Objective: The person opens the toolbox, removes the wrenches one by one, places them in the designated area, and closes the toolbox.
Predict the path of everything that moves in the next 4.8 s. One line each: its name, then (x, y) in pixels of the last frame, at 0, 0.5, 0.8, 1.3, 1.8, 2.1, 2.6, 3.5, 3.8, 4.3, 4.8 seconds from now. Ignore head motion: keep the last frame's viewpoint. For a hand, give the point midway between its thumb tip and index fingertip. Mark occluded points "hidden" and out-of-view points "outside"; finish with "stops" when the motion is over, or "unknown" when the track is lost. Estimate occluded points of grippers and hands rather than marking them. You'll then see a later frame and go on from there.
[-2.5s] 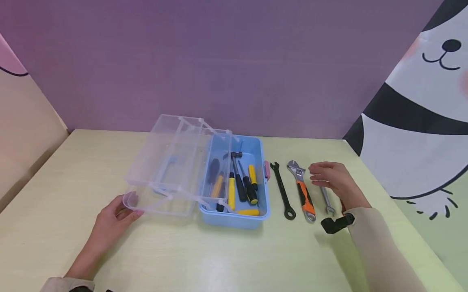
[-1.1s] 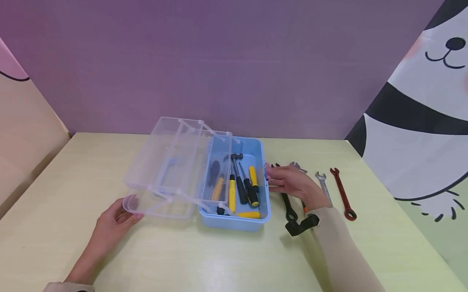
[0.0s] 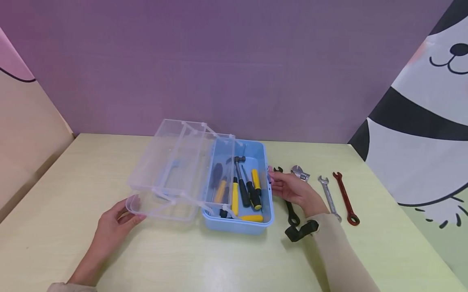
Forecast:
clear toolbox lid with blue handle and folding trays: (168, 173) (168, 171) (169, 169) (170, 167) (172, 164) (174, 161) (181, 155) (213, 151) (219, 151) (224, 154) (231, 162)
left hand: (154, 204) (150, 198) (149, 194) (149, 188) (151, 183) (157, 178) (173, 169) (220, 171) (229, 172) (239, 176) (257, 184)

